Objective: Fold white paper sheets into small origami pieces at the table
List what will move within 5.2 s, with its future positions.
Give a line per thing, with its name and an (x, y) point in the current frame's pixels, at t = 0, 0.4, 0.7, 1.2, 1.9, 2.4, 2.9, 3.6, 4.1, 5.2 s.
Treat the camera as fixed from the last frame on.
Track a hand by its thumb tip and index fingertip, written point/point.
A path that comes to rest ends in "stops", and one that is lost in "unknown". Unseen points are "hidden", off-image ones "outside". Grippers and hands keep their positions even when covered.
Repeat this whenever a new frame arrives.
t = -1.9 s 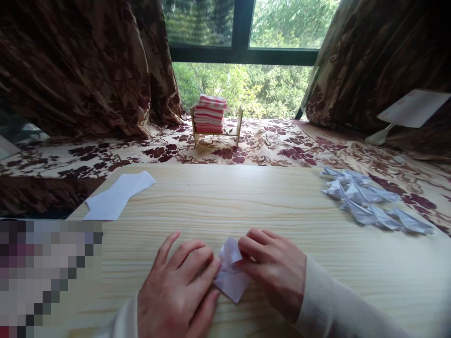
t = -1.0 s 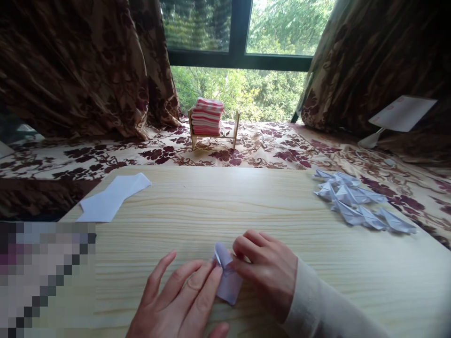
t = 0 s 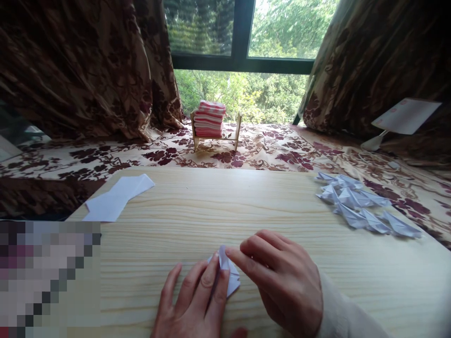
partly folded white origami paper: (225, 270) (221, 267) (221, 266) (221, 267) (222, 270) (222, 272) (222, 272) (222, 270) (220, 262) (223, 274)
left hand: (234, 314)/(228, 271) (235, 310)/(228, 271) (234, 315)/(228, 277) (237, 325)/(227, 279) (224, 330)/(220, 281) (227, 327)/(219, 277) (221, 324)/(220, 281) (225, 317)/(225, 281) (235, 305)/(229, 273) (208, 313)/(215, 279)
right hand: (242, 266)/(224, 257) (232, 264)/(218, 260) (232, 265)/(218, 261) (226, 267)/(214, 261) (224, 269)/(216, 261) (225, 268)/(224, 268) (225, 269)/(217, 266) (238, 272)/(226, 274) (229, 272)/(224, 270) (228, 263)/(227, 265)

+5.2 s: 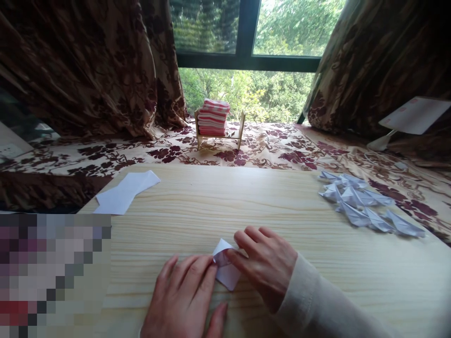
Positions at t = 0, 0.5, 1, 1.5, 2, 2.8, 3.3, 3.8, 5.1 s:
partly folded white origami paper: (226, 264) (225, 264) (229, 265) (229, 264) (231, 264) (232, 264) (234, 268) (230, 263) (227, 261)
left hand: (212, 299)/(219, 268) (209, 292)/(220, 269) (218, 271)/(230, 254) (217, 264)/(230, 254) (219, 264)/(225, 270) (217, 264)/(231, 251) (224, 266)/(233, 252) (219, 280)/(230, 264) (227, 290)/(234, 270)
right hand: (231, 255)/(230, 256) (231, 257)/(228, 256) (234, 259)/(234, 258) (234, 258)/(232, 257) (238, 264)/(224, 254) (238, 253)/(235, 256) (236, 255)/(235, 257) (236, 250)/(235, 252) (221, 248)/(226, 257)

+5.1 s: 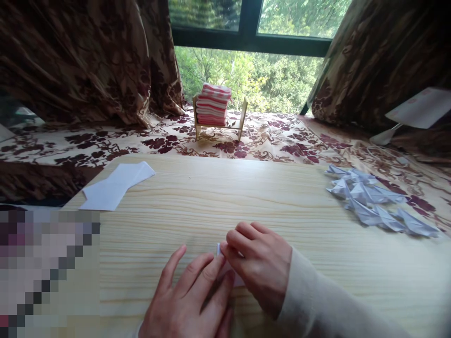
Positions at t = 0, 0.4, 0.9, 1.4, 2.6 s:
partly folded white origami paper: (230, 266) (232, 265) (229, 268) (230, 272) (221, 255)
left hand: (231, 300)/(238, 276) (231, 305)/(236, 279) (228, 307)/(235, 281) (227, 308)/(235, 284) (235, 202)/(233, 211)
right hand: (223, 250)/(229, 260) (234, 249)/(233, 252) (229, 259)/(231, 267) (219, 254)/(219, 254) (237, 258)/(232, 239)

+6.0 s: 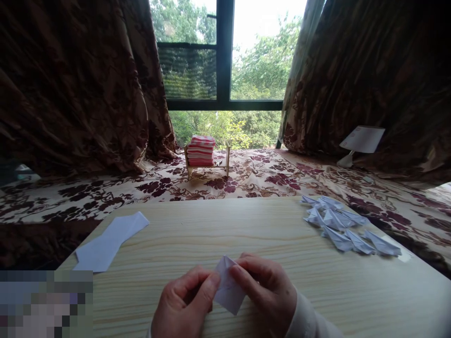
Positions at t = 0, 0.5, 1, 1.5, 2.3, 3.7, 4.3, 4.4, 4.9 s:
partly folded white origami paper: (229, 284) (236, 293) (236, 299) (234, 299) (219, 279) (213, 286) (214, 286) (215, 287) (217, 295)
left hand: (222, 275)/(225, 285) (233, 289)/(231, 315) (241, 301)/(244, 321) (238, 300)/(243, 316) (219, 281)/(220, 301) (219, 283)/(223, 306) (220, 283)/(225, 307) (222, 284)/(226, 307) (225, 294)/(228, 315)
right hand: (232, 266)/(232, 289) (232, 267)/(234, 289) (230, 271)/(241, 299) (232, 269)/(241, 295) (234, 276)/(235, 273) (235, 289)/(229, 297) (236, 290)/(227, 293) (237, 286)/(228, 291) (233, 290)/(224, 295)

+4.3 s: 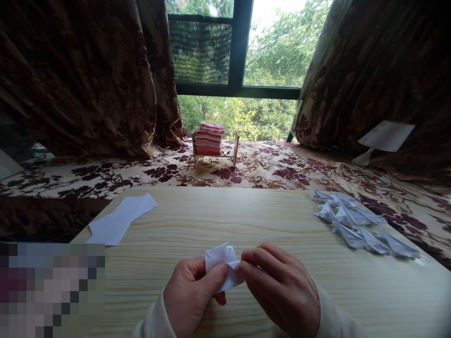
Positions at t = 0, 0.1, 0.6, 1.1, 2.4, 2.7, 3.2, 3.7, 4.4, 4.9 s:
partly folded white origami paper: (223, 268) (224, 269) (226, 276) (223, 272) (221, 269) (223, 269) (228, 272) (225, 276) (232, 283) (230, 274)
left hand: (229, 265)/(233, 288) (231, 266)/(233, 288) (234, 276)/(236, 295) (232, 271)/(235, 290) (229, 262)/(230, 278) (231, 263)/(230, 281) (235, 268)/(236, 288) (237, 269)/(237, 285) (240, 279)/(242, 295) (237, 270)/(237, 279)
right hand: (247, 273)/(237, 275) (247, 270)/(238, 273) (243, 274)/(234, 277) (241, 273)/(234, 276) (243, 272)/(240, 268) (242, 273)/(244, 283) (245, 265)/(248, 281) (242, 268)/(243, 275) (243, 270)/(248, 286) (245, 261)/(245, 273)

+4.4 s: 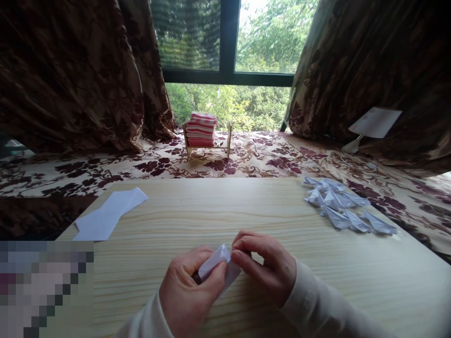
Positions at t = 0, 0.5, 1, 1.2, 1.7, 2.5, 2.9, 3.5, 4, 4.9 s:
partly folded white origami paper: (221, 268) (218, 260) (222, 262) (223, 266) (221, 269) (225, 273) (228, 276) (218, 261) (223, 267) (232, 274)
left hand: (229, 264)/(231, 278) (225, 255)/(226, 264) (224, 250)/(229, 251) (218, 244)/(225, 253) (220, 246)/(226, 257) (222, 250)/(226, 264) (230, 257)/(234, 262) (218, 245)/(224, 244) (223, 250)/(229, 255) (227, 257)/(237, 264)
right hand: (231, 255)/(236, 269) (232, 246)/(233, 257) (234, 247)/(235, 259) (235, 252)/(235, 264) (234, 255)/(233, 266) (235, 255)/(234, 266) (233, 252)/(234, 263) (234, 258)/(223, 245) (234, 252)/(229, 257) (234, 250)/(230, 253)

